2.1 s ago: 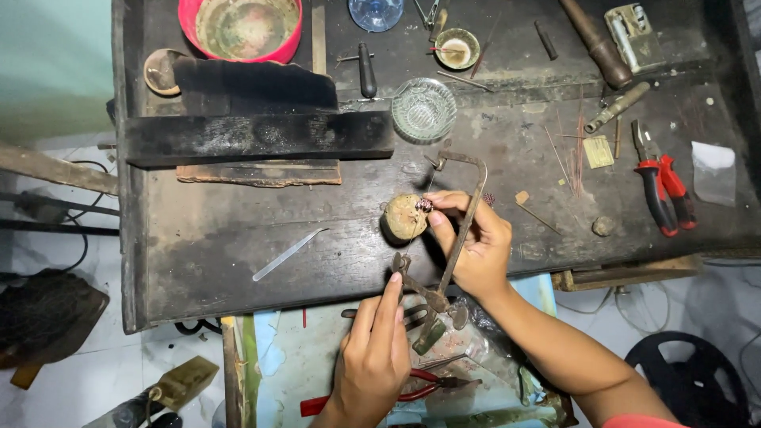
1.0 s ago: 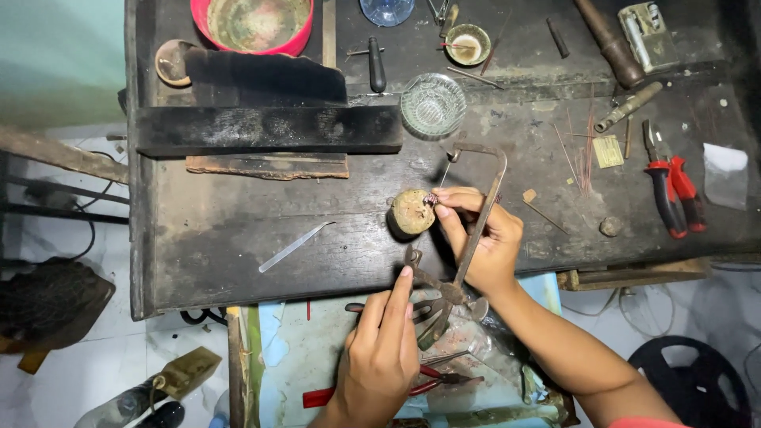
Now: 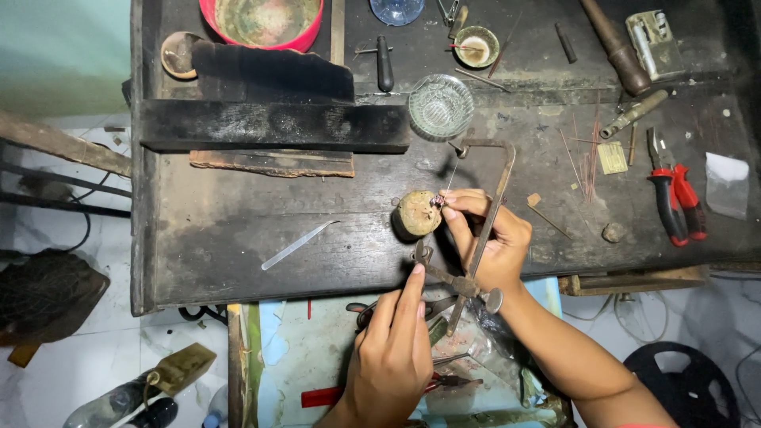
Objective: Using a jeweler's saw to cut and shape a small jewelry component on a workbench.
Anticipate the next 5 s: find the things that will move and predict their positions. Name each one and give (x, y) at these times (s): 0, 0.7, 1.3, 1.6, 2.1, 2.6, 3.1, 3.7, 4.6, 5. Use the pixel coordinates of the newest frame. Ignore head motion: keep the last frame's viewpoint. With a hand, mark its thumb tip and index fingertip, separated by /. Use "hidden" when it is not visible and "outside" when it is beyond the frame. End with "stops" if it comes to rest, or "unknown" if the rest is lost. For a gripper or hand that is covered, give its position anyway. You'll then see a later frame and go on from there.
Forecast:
jeweler's saw: (483, 237) (478, 250) (482, 250) (476, 273) (479, 269) (488, 247) (489, 246) (489, 246) (479, 270) (479, 270)
left hand: (420, 305)/(419, 269) (413, 318)/(414, 282) (416, 311)/(413, 282) (396, 334)/(405, 300) (409, 323)/(412, 294) (409, 311)/(413, 287) (404, 311)/(416, 278) (415, 309)/(417, 278) (407, 332)/(405, 305) (409, 329)/(406, 309)

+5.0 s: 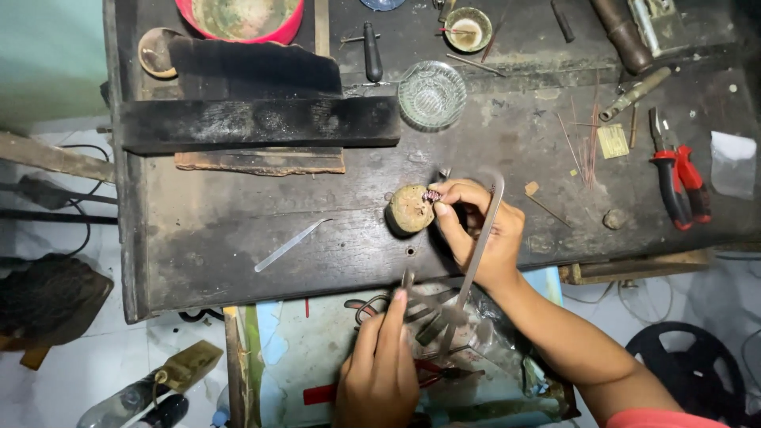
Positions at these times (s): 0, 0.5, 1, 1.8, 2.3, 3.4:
jeweler's saw: (474, 264) (473, 263) (482, 242) (464, 260) (392, 252) (367, 233)
left hand: (403, 328)/(401, 307) (403, 327)/(401, 296) (404, 309)/(409, 279) (398, 326)/(401, 290) (397, 323)/(408, 298) (395, 315)/(392, 278)

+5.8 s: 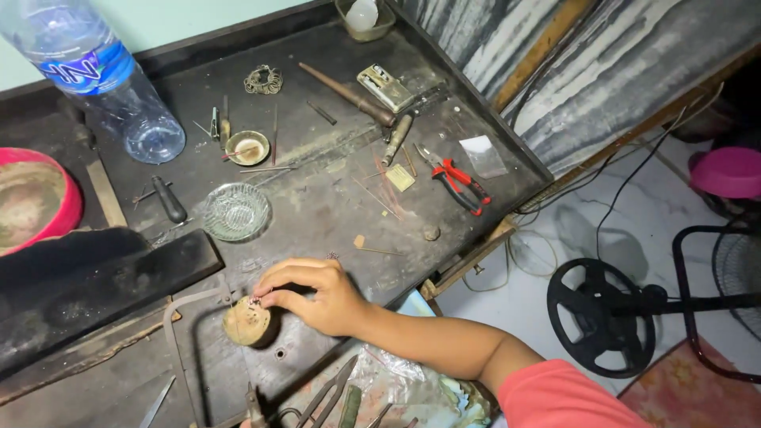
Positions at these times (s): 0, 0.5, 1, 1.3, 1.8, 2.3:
jeweler's saw: hidden hidden (187, 379) (215, 391) (288, 331) (289, 329)
right hand: (257, 295)/(256, 294) (256, 303)/(251, 298) (259, 306)/(251, 303) (254, 308)/(249, 300) (249, 311)/(252, 306) (255, 307)/(254, 304)

